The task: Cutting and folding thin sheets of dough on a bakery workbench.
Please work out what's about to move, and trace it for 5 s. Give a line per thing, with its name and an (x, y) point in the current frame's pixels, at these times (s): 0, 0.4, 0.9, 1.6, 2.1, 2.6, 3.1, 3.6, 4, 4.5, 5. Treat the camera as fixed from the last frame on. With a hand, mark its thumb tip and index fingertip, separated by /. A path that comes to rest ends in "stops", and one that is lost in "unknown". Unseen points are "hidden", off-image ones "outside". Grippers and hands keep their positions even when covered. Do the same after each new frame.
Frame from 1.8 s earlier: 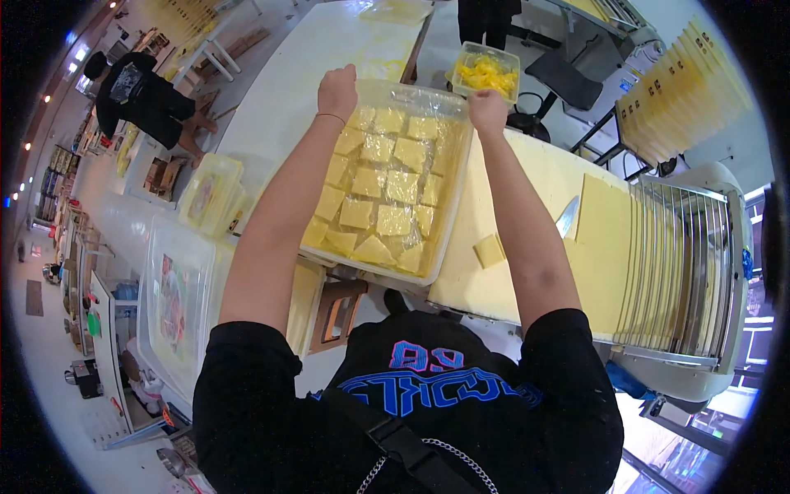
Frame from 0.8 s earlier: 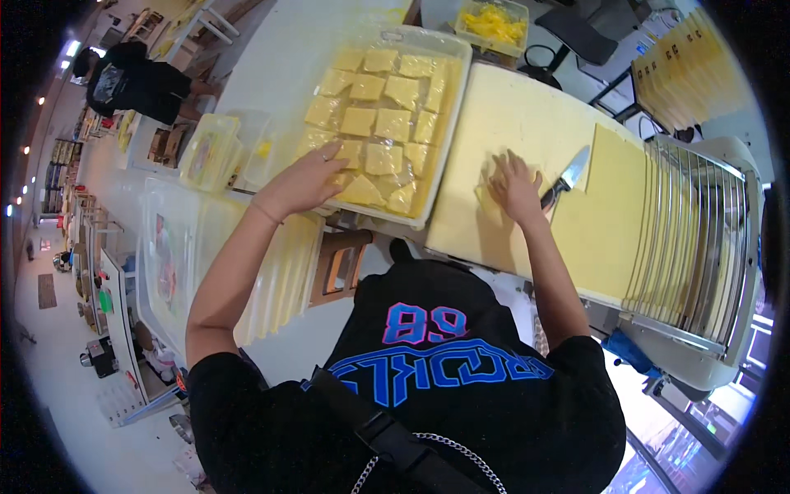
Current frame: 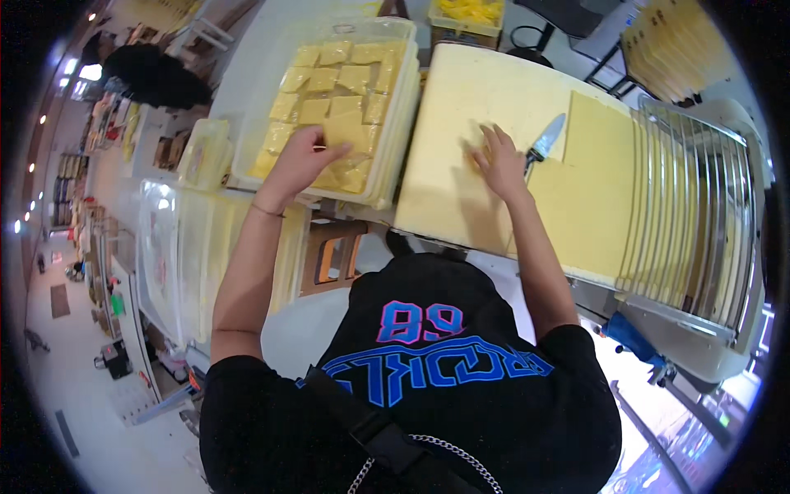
black-handled kitchen knife: (542, 144) (542, 144) (542, 144) (542, 144) (542, 144) (533, 143) (570, 208) (558, 186) (545, 219) (546, 290) (516, 190)
yellow dough square: (346, 133) (352, 177) stops
yellow dough square: (476, 158) (472, 157) (373, 129) (328, 177) stops
yellow dough square: hidden hidden hidden (501, 150) (358, 122) (302, 171) (293, 170) stops
yellow dough strip: hidden hidden hidden hidden hidden hidden (536, 210) (536, 210) (530, 209) (549, 203) (480, 187)
left hand: (341, 153)/(337, 143) (349, 193)/(343, 174) (372, 132)/(368, 114) (328, 179)/(328, 169) (360, 133)/(360, 112) (300, 174)/(303, 158) (389, 167)/(394, 149) (542, 175)/(548, 155) (536, 179)/(541, 158) (538, 176)/(546, 166) (436, 191)/(438, 183)
right hand: (474, 149)/(478, 131) (473, 159)/(476, 144) (445, 134)/(446, 114) (501, 151)/(502, 138) (458, 112)/(473, 98) (525, 160)/(542, 155) (568, 225)/(570, 228) (548, 208)/(551, 215) (534, 246)/(537, 249) (533, 322)/(533, 329) (513, 228)/(519, 239)

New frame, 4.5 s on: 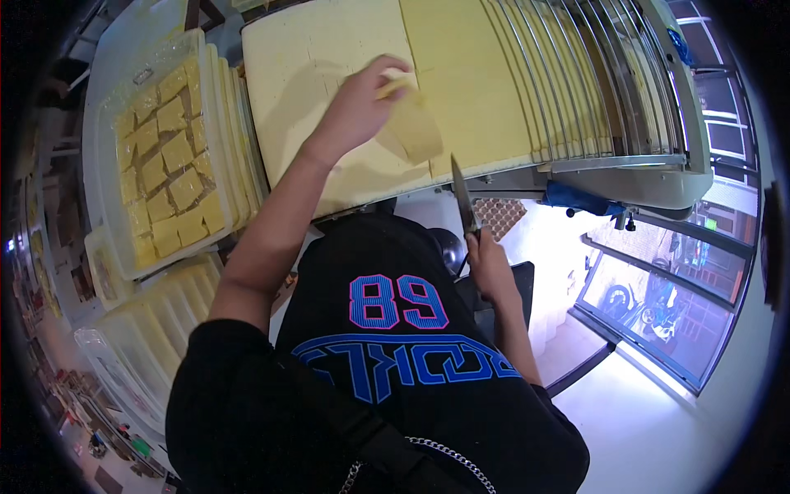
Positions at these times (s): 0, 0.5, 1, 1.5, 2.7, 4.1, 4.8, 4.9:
black-handled kitchen knife: (464, 204) (381, 125) (356, 153) (336, 167) (364, 85) (364, 85) (412, 87) (412, 86)
yellow dough strip: (415, 123) (346, 141) (341, 147) hidden hidden hidden hidden hidden
yellow dough square: hidden hidden hidden (332, 148) (197, 176) hidden hidden hidden
yellow dough square: hidden hidden hidden (352, 132) hidden (198, 129) (205, 132) (205, 132)
yellow dough square: hidden hidden (379, 116) (379, 116) (379, 116) (367, 115) (196, 92) (191, 91)
left hand: (395, 101)/(399, 86) (307, 167)/(305, 159) (304, 172)/(294, 163) (314, 176)/(304, 171) (210, 186)/(202, 156) (210, 119)/(191, 99) (197, 92)/(192, 88) (192, 93)/(188, 87)
right hand: (468, 241)/(473, 246) (398, 163)/(411, 170) (376, 180)/(390, 183) (360, 189)/(371, 192) (258, 134)/(255, 119) (363, 117)/(363, 113) (417, 117)/(434, 100) (419, 118)/(437, 101)

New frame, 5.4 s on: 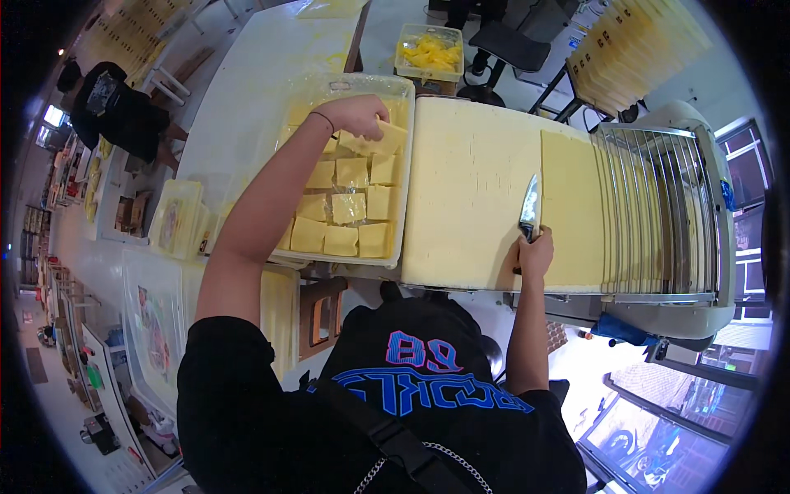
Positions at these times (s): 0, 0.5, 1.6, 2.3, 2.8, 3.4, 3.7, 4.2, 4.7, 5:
black-handled kitchen knife: (530, 212) (520, 224) (574, 185) (564, 151) (564, 153) (577, 225) (535, 218) (500, 219) (474, 226) (456, 231)
yellow dough strip: hidden hidden hidden (548, 167) (548, 167) (546, 174) (467, 217) (463, 219) (461, 221) hidden
left hand: (370, 139)/(374, 137) (378, 137)/(383, 135) (372, 144)/(375, 123) (533, 100)/(534, 93) (543, 146)/(546, 134) (535, 162)/(540, 152) (445, 223)/(445, 211) (426, 233)/(424, 221) (431, 228)/(425, 218) (436, 233)/(432, 230)
right hand: (526, 239)/(539, 230) (517, 246)/(524, 239) (568, 208)/(562, 212) (561, 171)/(560, 177) (558, 178)/(555, 181) (573, 257)/(571, 265) (539, 253)/(540, 259) (507, 253)/(512, 257) (483, 256)/(490, 261) (470, 261)/(472, 264)

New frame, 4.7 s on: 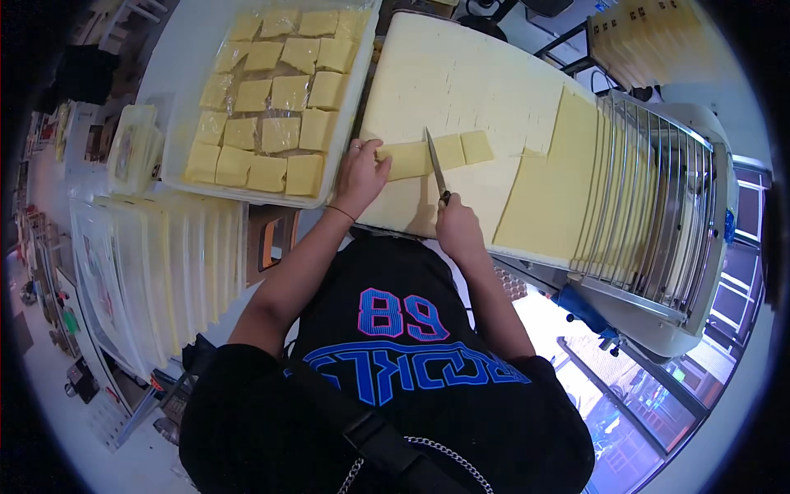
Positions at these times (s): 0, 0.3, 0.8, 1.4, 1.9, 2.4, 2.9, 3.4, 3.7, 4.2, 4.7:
black-handled kitchen knife: (436, 167) (414, 169) (515, 150) (515, 150) (515, 150) (515, 150) (515, 150) (515, 150) (515, 150) (496, 156) (561, 195)
yellow dough square: hidden (392, 165) (328, 17) (353, 19) (353, 19) (353, 19) (353, 19) (353, 19) (353, 19) hidden hidden
yellow dough square: hidden (422, 156) (422, 156) (419, 134) (281, 133) (279, 135) (279, 135) (279, 135) (279, 135) (279, 135) hidden
yellow dough square: hidden (449, 149) (449, 149) (446, 152) (444, 154) (300, 73) (296, 89) (290, 91) (290, 91) (290, 91) hidden
yellow dough square: (476, 147) (476, 147) (476, 147) (476, 147) (476, 147) (475, 146) (474, 145) (380, 69) (298, 45) (305, 50) hidden
left hand: (387, 159)/(383, 146) (391, 166)/(387, 163) (331, 31)/(327, 12) (359, 49)/(346, 21) (290, 143)/(286, 112) (309, 93)/(306, 81) (292, 99)/(281, 94) (380, 77)/(381, 51) (304, 49)/(307, 34) (302, 51)/(305, 32) (512, 154)/(519, 142)
right hand: (442, 203)/(449, 209) (426, 205)/(429, 207) (430, 163)/(447, 144) (423, 142)/(423, 123) (457, 153)/(460, 134) (450, 114)/(460, 97) (477, 141)/(481, 132) (445, 77)/(451, 67) (473, 168)/(498, 155) (472, 188)/(477, 185) (535, 216)/(533, 224)

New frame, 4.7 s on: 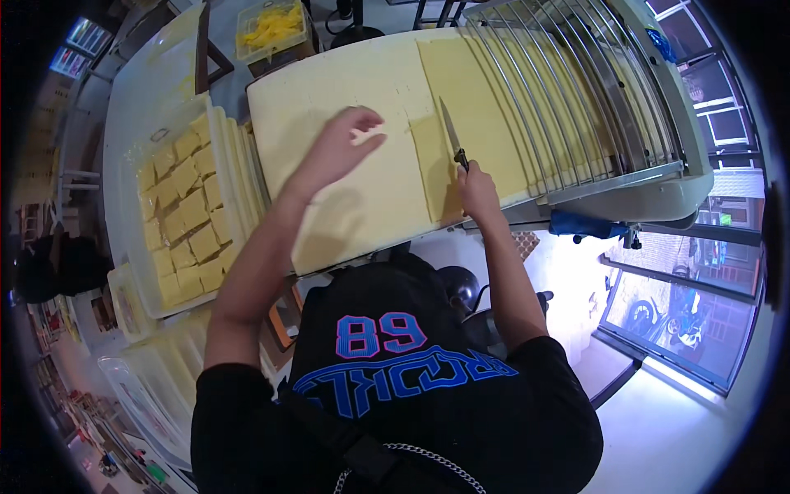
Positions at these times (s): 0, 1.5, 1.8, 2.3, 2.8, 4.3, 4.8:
black-handled kitchen knife: (453, 138) (455, 140) (452, 138) (473, 240) (475, 213) (390, 160) (397, 130)
yellow dough strip: (434, 170) (434, 170) (434, 170) (441, 176) (395, 167) hidden hidden
yellow dough square: hidden hidden hidden hidden hidden (305, 236) (198, 133)
left hand: (376, 140)/(376, 125) (427, 133)/(421, 120) (433, 133)/(420, 119) (436, 136)/(433, 127) (352, 165)/(354, 143) (296, 249)/(289, 232) (194, 139)/(189, 130)
right hand: (460, 172)/(467, 179) (466, 174)/(474, 181) (456, 168)/(464, 177) (481, 283)/(488, 284) (482, 258)/(484, 263) (403, 199)/(420, 176) (349, 196)/(346, 177)

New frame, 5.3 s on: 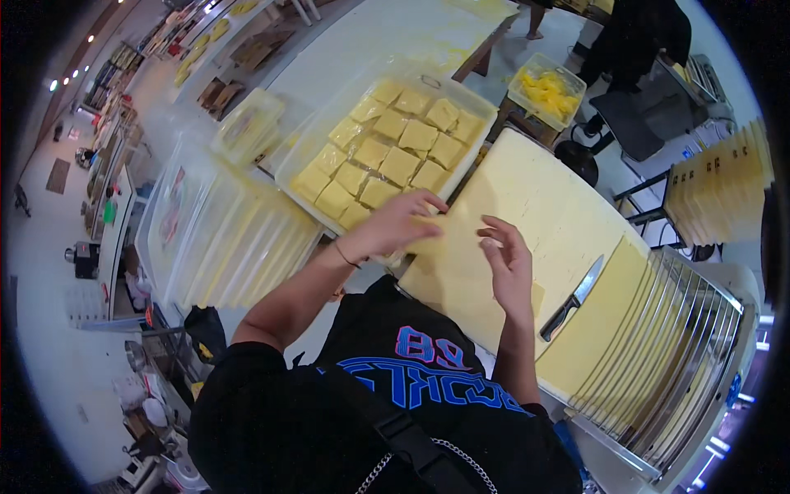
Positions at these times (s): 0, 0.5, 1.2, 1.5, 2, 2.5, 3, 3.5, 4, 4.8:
black-handled kitchen knife: (573, 299) (573, 299) (573, 299) (573, 299) (573, 299) (573, 299) (573, 299) (587, 298) (647, 277) (637, 298)
yellow dough square: (427, 235) (338, 186) (357, 181) (342, 180) (342, 180) (342, 180) (342, 180) hidden hidden hidden
yellow dough square: (512, 285) (512, 283) (511, 280) (450, 220) (379, 153) (380, 154) (380, 154) hidden hidden hidden
yellow dough square: (537, 299) (537, 299) (537, 299) (537, 299) (531, 295) (396, 135) (399, 123) hidden hidden hidden
left hand: (434, 235)/(439, 211) (346, 194)/(346, 175) (360, 181)/(369, 160) (427, 228)/(442, 202) (388, 155)/(393, 130) (408, 144)/(410, 136) (404, 121)/(407, 110) (410, 105)/(411, 98) (604, 229)/(613, 223) (613, 255)/(617, 240)
right hand: (484, 247)/(483, 228) (504, 294)/(513, 280) (507, 279)/(512, 276) (466, 235)/(470, 224) (539, 295)/(545, 293) (542, 293)/(558, 292) (528, 314)/(548, 312) (554, 308)/(561, 311) (615, 285)/(612, 288) (595, 312)/(594, 315)

